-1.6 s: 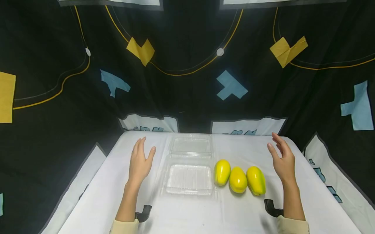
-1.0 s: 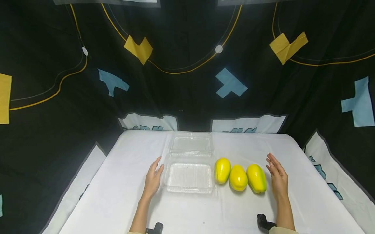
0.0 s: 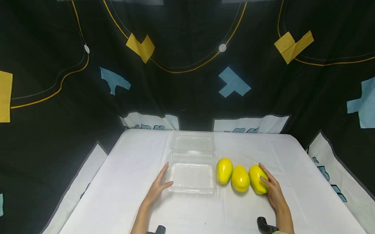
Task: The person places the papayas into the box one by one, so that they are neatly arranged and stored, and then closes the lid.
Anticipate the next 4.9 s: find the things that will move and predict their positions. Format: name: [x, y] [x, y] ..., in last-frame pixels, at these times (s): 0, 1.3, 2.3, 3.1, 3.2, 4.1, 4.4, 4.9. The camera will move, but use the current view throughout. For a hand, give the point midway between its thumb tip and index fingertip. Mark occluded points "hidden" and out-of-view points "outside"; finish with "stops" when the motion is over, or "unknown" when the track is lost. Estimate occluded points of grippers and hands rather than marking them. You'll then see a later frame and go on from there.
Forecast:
yellow-green papaya: [259, 179] [259, 179] [261, 180] [267, 170] [266, 169] [236, 155] [224, 153] [201, 158]
right hand: [254, 169] [252, 172] [254, 172] [262, 164] [262, 162] [233, 150] [221, 149] [198, 154]

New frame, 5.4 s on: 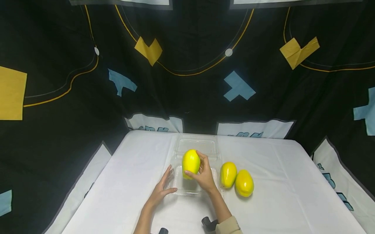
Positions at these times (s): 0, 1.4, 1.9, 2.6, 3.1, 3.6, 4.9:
yellow-green papaya: [191, 164] [181, 172] stops
right hand: [187, 160] [175, 166] [174, 168] [175, 168] [175, 168] [177, 165] [227, 147]

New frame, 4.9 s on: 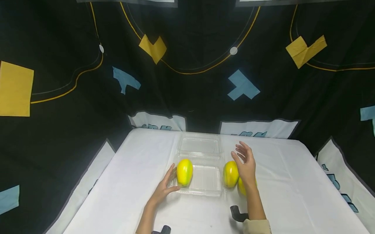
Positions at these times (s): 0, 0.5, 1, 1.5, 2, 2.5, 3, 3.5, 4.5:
right hand: [231, 146] [251, 156] [249, 166] unknown

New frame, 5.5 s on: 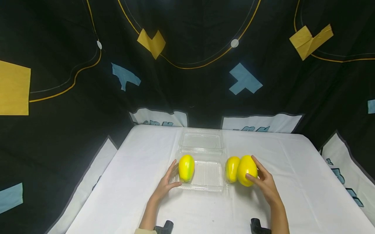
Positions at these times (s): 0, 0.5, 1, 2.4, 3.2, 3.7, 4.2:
yellow papaya: [247, 171] [231, 165] [214, 163] [202, 172] [202, 173] [204, 173] hidden
right hand: [245, 165] [228, 159] [210, 157] [194, 166] stops

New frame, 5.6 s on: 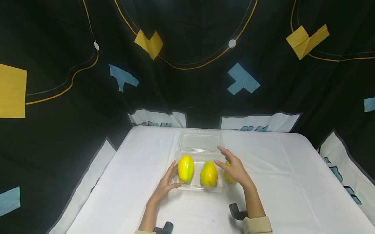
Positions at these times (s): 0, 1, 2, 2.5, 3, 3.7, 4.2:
yellow papaya: [230, 172] [230, 172] [233, 169] [234, 169] [235, 170] [238, 171] [241, 169]
right hand: [211, 153] [234, 156] [230, 162] [231, 162] [232, 162] [236, 163] [239, 161]

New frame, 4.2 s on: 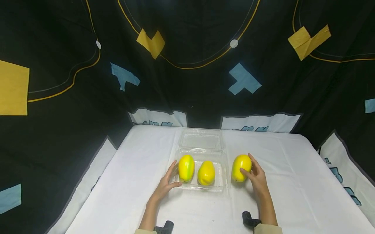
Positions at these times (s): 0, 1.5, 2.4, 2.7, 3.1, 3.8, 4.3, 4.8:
yellow papaya: [241, 168] [223, 163] [218, 165] [218, 165] hidden hidden [217, 165] [217, 165]
right hand: [239, 160] [220, 155] [214, 158] [214, 158] unknown

